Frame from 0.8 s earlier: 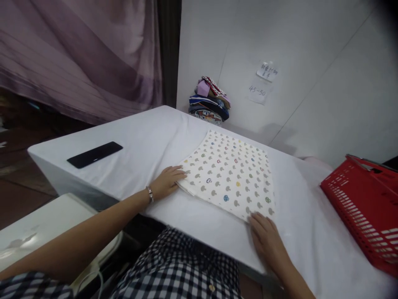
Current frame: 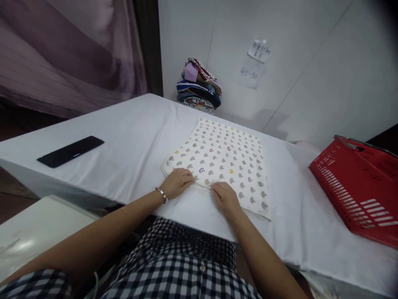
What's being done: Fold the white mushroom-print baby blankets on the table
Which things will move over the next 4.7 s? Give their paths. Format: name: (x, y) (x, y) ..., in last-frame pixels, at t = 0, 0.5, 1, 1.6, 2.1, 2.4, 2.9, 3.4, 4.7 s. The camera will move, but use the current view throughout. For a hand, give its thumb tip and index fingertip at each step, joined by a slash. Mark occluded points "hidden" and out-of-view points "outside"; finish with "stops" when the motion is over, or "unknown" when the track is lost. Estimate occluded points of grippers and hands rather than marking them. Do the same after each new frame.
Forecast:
left hand: (194, 182)/(196, 183) (201, 190)/(202, 192) (204, 187)/(204, 189) (199, 185)/(202, 189) (204, 183)/(205, 187) (204, 183)/(205, 186) (206, 190)/(208, 190) (205, 188)/(203, 192) (207, 183)/(208, 185)
right hand: (214, 191)/(209, 187) (214, 190)/(210, 187) (213, 191)/(208, 188) (212, 192)/(208, 186) (221, 191)/(214, 190) (219, 191)/(214, 189) (219, 192)/(215, 193) (220, 193)/(216, 193) (242, 204)/(239, 202)

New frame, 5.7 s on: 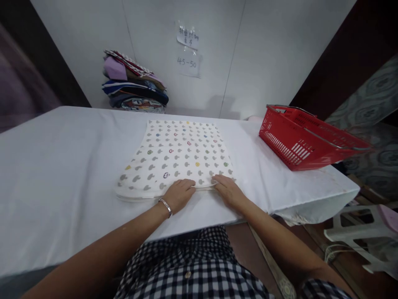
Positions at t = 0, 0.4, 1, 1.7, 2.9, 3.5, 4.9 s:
left hand: (191, 191)/(192, 193) (195, 193)/(196, 191) (197, 189)/(198, 191) (196, 183)/(195, 186) (193, 187)/(197, 189) (197, 189)/(198, 189) (198, 197)/(200, 197)
right hand: (218, 189)/(213, 188) (219, 189)/(214, 188) (217, 191)/(212, 189) (235, 190)/(230, 184) (231, 189)/(227, 188) (212, 189)/(210, 190) (214, 197)/(210, 198)

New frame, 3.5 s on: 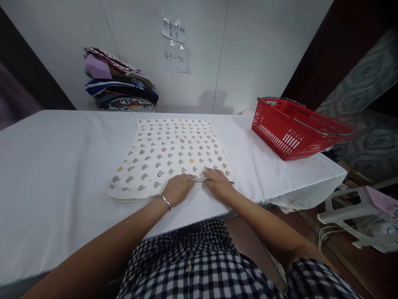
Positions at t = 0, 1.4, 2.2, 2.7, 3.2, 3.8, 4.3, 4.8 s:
left hand: (192, 185)/(193, 185) (194, 193)/(196, 192) (192, 193)/(196, 193) (192, 194)/(194, 195) stops
right hand: (207, 184)/(205, 185) (210, 192)/(206, 193) (201, 190)/(197, 190) (200, 191)/(196, 191) (202, 192)/(196, 187) (203, 188)/(201, 189) stops

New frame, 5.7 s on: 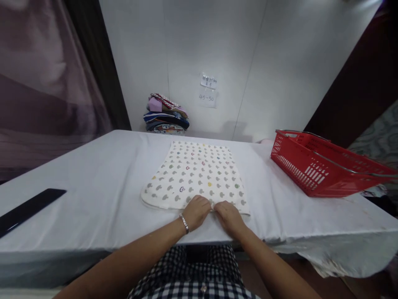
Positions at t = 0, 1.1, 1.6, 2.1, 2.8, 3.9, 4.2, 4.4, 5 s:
left hand: (210, 208)/(208, 212) (204, 208)/(206, 210) (204, 208)/(207, 206) (209, 210)/(210, 211) (209, 207)/(208, 209) (212, 206)/(212, 204) stops
right hand: (217, 212)/(213, 211) (212, 210)/(210, 210) (214, 207)/(213, 207) (215, 207)/(213, 205) (215, 212)/(211, 204) (249, 214)/(246, 207) (240, 213)/(236, 210) (239, 210)/(235, 205) (246, 209)/(244, 206)

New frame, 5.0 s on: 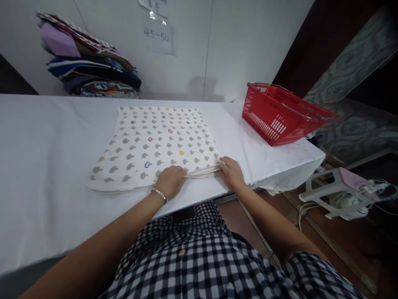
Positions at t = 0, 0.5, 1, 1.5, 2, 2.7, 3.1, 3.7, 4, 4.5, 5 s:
right hand: (220, 170)/(218, 168) (223, 171)/(223, 170) (226, 172)/(225, 171) (224, 173)/(225, 173) (223, 174)/(223, 175) (211, 176)/(211, 177) (213, 178)/(213, 179) (212, 179)/(210, 179) (210, 179)/(209, 178) (210, 176)/(208, 175) (208, 175)/(208, 177)

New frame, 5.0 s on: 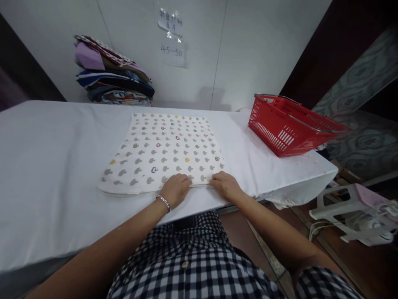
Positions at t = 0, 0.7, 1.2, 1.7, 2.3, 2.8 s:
left hand: (190, 186)/(191, 185) (189, 186)/(191, 186) (190, 186)/(190, 186) (190, 181)/(190, 181) (195, 193)/(192, 192) (190, 193)/(191, 188)
right hand: (213, 183)/(213, 185) (213, 185)/(212, 187) (213, 188)/(211, 188) (219, 186)/(211, 179) (228, 190)/(218, 188) (199, 194)/(192, 189)

